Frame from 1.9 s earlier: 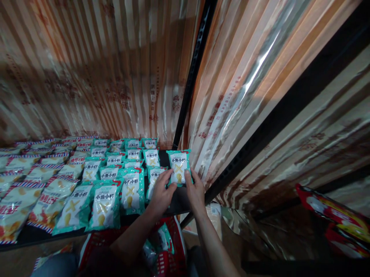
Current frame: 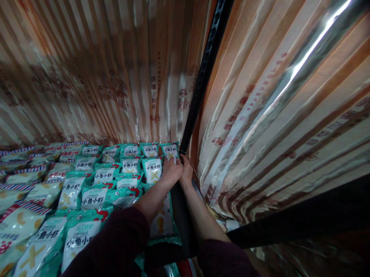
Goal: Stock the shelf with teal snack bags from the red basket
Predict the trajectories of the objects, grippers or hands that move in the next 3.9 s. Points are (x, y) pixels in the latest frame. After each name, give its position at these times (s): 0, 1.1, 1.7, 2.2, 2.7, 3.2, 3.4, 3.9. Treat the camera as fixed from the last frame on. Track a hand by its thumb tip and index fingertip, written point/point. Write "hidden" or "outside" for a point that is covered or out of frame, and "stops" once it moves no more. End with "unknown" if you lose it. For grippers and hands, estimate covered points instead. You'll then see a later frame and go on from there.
left hand: (182, 158)/(179, 156) (183, 176)/(187, 175) outside/(197, 271) outside outside outside outside outside
right hand: (179, 159)/(179, 155) (182, 172)/(181, 164) (187, 269)/(178, 242) outside outside outside outside outside

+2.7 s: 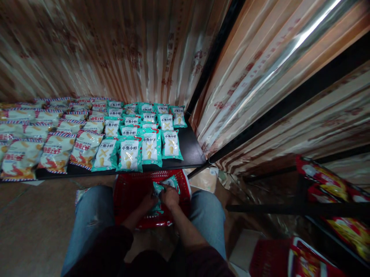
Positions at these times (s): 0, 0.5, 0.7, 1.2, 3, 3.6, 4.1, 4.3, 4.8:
teal snack bag: (159, 197) (162, 193) (163, 197) (165, 199) (168, 192) (183, 189) (189, 178) (194, 168) (201, 143)
left hand: (159, 199)/(160, 190) (160, 189)/(156, 188) stops
right hand: (164, 192)/(162, 186) (172, 179)/(168, 180) (172, 181)/(171, 179) (178, 188)/(171, 184) (166, 210)/(177, 191) (190, 201)/(191, 187) (200, 187)/(195, 179) (204, 175)/(199, 168) (209, 147)/(205, 144)

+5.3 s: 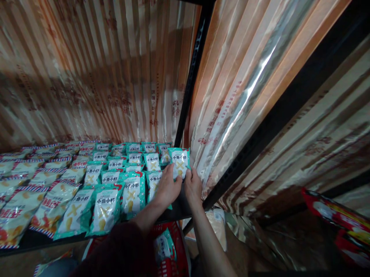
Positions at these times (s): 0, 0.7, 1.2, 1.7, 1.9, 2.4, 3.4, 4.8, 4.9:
teal snack bag: (180, 163) (174, 158) (172, 160) (171, 159) (172, 159) (172, 159) (171, 163) stops
left hand: (178, 176)/(174, 164) (176, 164)/(172, 155) unknown
right hand: (190, 170)/(186, 167) (182, 163)/(180, 161) (179, 163)/(180, 159) (178, 159)/(177, 159) (178, 159)/(177, 160) (177, 159)/(175, 158) (179, 175)/(179, 167) outside/(133, 270) unknown

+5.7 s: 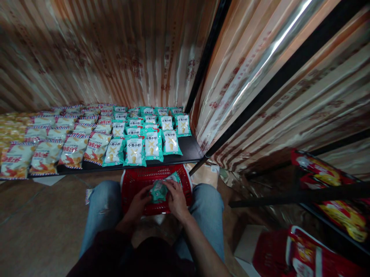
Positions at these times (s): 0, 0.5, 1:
left hand: (152, 197)/(154, 186) (144, 182)/(152, 184) (155, 186)/(153, 182)
right hand: (171, 195)/(162, 182) (162, 196)/(158, 184) (162, 190)/(158, 183)

